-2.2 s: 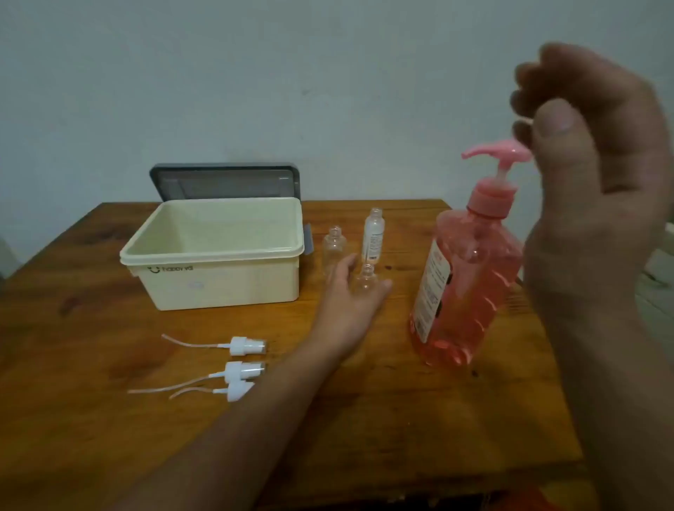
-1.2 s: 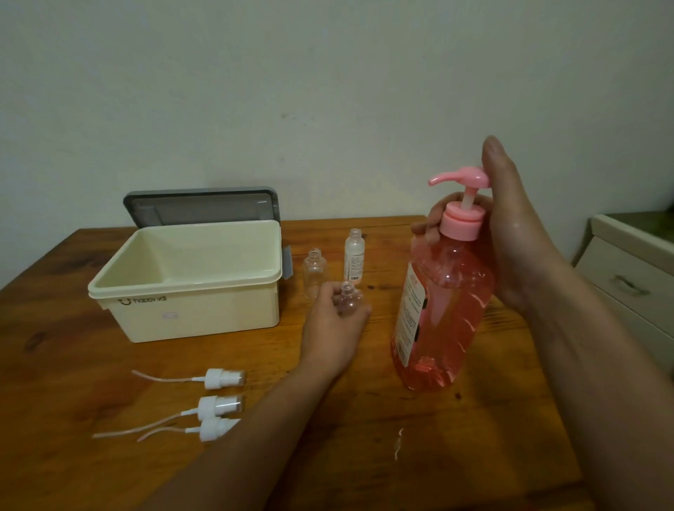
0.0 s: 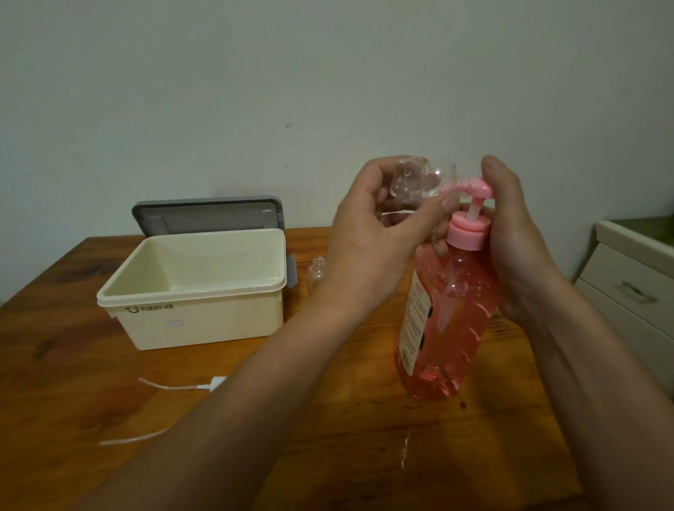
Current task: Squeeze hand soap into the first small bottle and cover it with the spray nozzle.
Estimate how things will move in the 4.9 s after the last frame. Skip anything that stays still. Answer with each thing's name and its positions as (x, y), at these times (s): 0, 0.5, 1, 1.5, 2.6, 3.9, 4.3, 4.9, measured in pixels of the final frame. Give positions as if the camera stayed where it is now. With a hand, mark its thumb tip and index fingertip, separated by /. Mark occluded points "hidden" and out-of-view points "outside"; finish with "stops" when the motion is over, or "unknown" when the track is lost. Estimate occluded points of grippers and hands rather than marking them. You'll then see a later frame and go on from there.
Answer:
small clear bear-shaped bottle: (421, 180) (408, 200) (406, 209) (408, 216) (407, 208) (404, 215) stops
left hand: (452, 197)/(424, 166) (441, 213)/(413, 182) (440, 219)/(418, 181) (442, 227)/(418, 185) (444, 218)/(423, 179) (441, 225)/(419, 189) stops
right hand: (479, 155)/(428, 225) (458, 177)/(431, 225) (454, 180)/(429, 227) (457, 182)/(434, 227) (455, 168)/(428, 233) (452, 178)/(428, 232) stops

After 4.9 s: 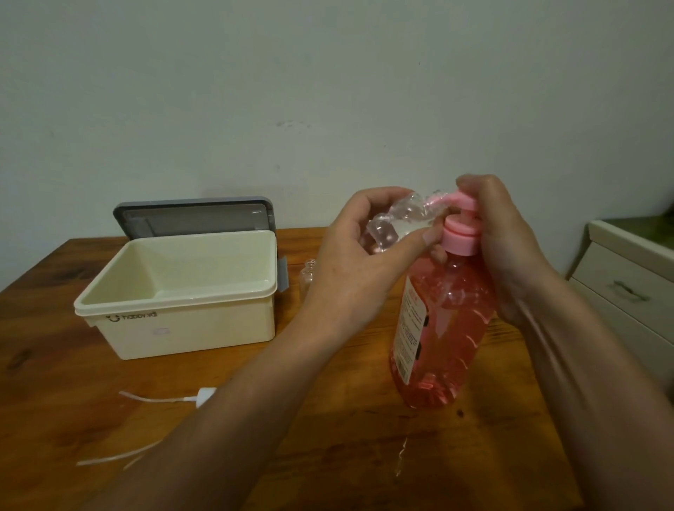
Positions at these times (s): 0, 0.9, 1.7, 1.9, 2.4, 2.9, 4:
small clear bear-shaped bottle: (400, 220) (398, 216) (401, 212) (399, 215) (385, 222) (345, 249) (268, 296)
left hand: (438, 230)/(414, 193) (437, 229)/(414, 189) (437, 223)/(418, 182) (436, 225)/(413, 186) (415, 232)/(393, 196) (369, 255)/(353, 221) (286, 297)/(276, 269)
right hand: (452, 175)/(428, 233) (456, 163)/(425, 230) (455, 163)/(424, 230) (457, 160)/(416, 229) (482, 151)/(413, 217) (479, 135)/(445, 164) (280, 317)/(278, 272)

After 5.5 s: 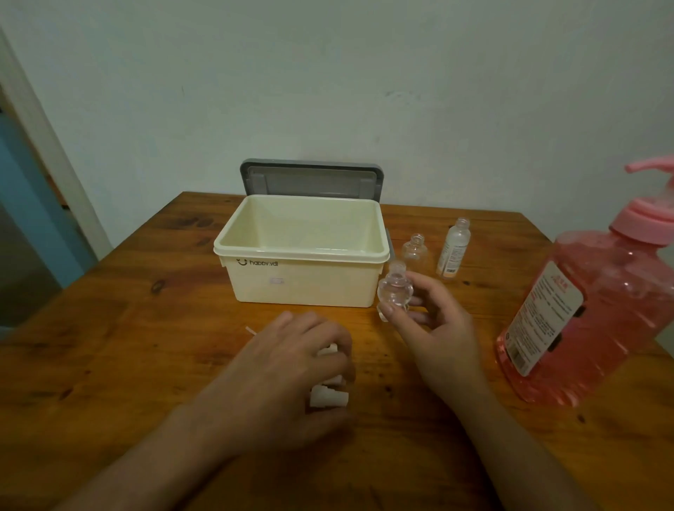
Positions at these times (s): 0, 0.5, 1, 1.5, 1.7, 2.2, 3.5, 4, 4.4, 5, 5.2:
small clear bear-shaped bottle: (395, 292) (391, 296) (384, 303) (378, 307) (377, 308) (376, 309) (372, 308) (372, 310) stops
white spray nozzle with short tube: (325, 397) (326, 400) (329, 385) (327, 217) (344, 214) (350, 226) (373, 270) (375, 272) (369, 275) stops
left hand: (359, 419)/(356, 388) (356, 418)/(347, 400) (357, 394)/(352, 376) (313, 192)/(327, 189) (328, 194)/(341, 189) (333, 207)/(343, 205) (374, 284)/(378, 267) (376, 287)/(379, 266) (374, 293)/(378, 275) (376, 292)/(380, 271) (387, 294)/(380, 276)
right hand: (381, 308)/(396, 272) (378, 312)/(391, 279) (371, 318)/(381, 289) (367, 323)/(374, 291) (366, 324)/(373, 291) (366, 326)/(370, 293) (363, 323)/(365, 288) (364, 325)/(364, 288) (362, 328)/(362, 293) (363, 326)/(362, 291) (362, 329)/(361, 299)

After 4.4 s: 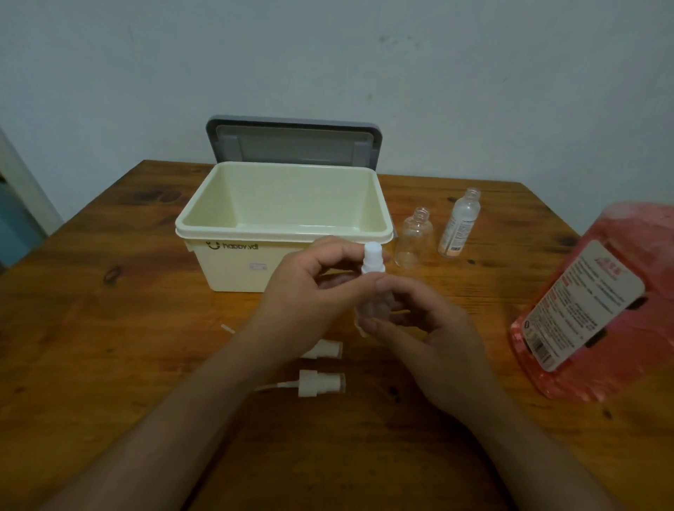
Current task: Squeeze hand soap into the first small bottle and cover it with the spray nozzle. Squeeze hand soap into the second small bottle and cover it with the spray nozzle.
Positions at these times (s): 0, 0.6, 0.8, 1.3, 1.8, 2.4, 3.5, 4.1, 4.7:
small clear bear-shaped bottle: (374, 306) (376, 306) (374, 308) (375, 307) (374, 314) (372, 310) (356, 302) stops
white spray nozzle with short tube: (373, 260) (379, 262) (376, 264) (379, 264) (379, 268) (376, 269) (360, 272) stops
left hand: (379, 282)/(383, 259) (382, 282)/(386, 255) (398, 285)/(386, 261) (379, 282)/(386, 248) (397, 292)/(394, 254) (386, 288)/(385, 248) (334, 237)/(343, 214) (343, 243)/(352, 217) unknown
right hand: (364, 323)/(365, 282) (365, 321)/(364, 279) (364, 325)/(363, 289) (366, 324)/(363, 285) (365, 323)/(364, 282) (364, 327)/(362, 290) (345, 311)/(351, 281) (408, 300)/(410, 254) unknown

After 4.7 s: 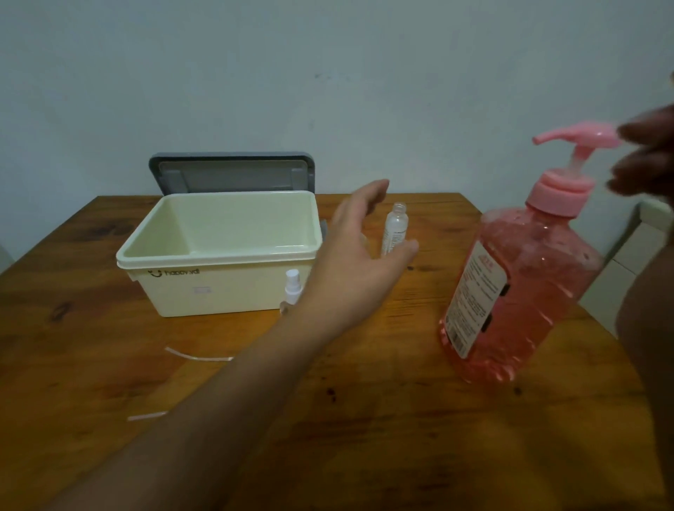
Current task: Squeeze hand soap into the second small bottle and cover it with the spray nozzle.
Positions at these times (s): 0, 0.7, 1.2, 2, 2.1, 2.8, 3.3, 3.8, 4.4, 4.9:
small cylindrical bottle with white and orange label: (395, 230) (395, 230) (396, 228) (403, 231) (410, 230) (465, 194) (489, 185) (495, 166) (501, 168) (489, 182)

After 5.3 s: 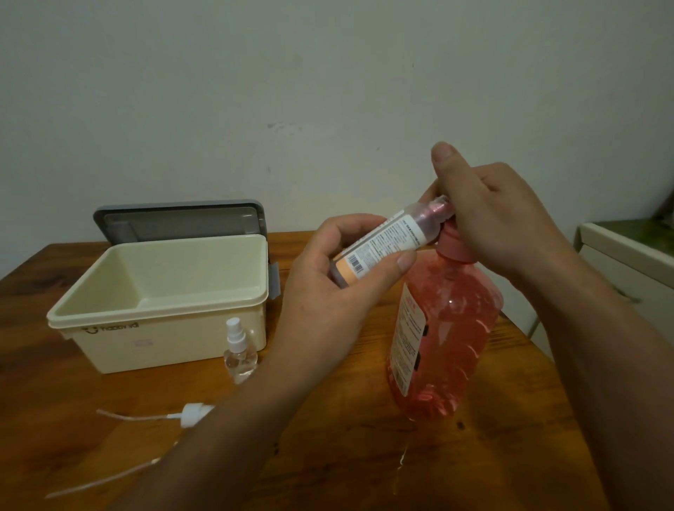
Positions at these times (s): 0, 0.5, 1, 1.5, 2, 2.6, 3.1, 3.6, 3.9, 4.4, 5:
left hand: (415, 255)/(394, 216) (416, 266)/(395, 215) (412, 268)/(393, 218) (416, 272)/(394, 223) (415, 274)/(393, 227) (416, 270)/(391, 221) (415, 268)/(392, 219) (417, 271)/(392, 224) (418, 272)/(396, 223) (407, 262)/(389, 223) (394, 277)/(381, 222)
right hand: (443, 140)/(413, 218) (448, 138)/(418, 212) (448, 148)/(421, 215) (445, 161)/(427, 225) (443, 164)/(423, 226) (446, 112)/(403, 211) (448, 147)/(421, 213) (449, 156)/(431, 218) (449, 155)/(428, 217) (447, 120)/(412, 206) (445, 164)/(425, 223)

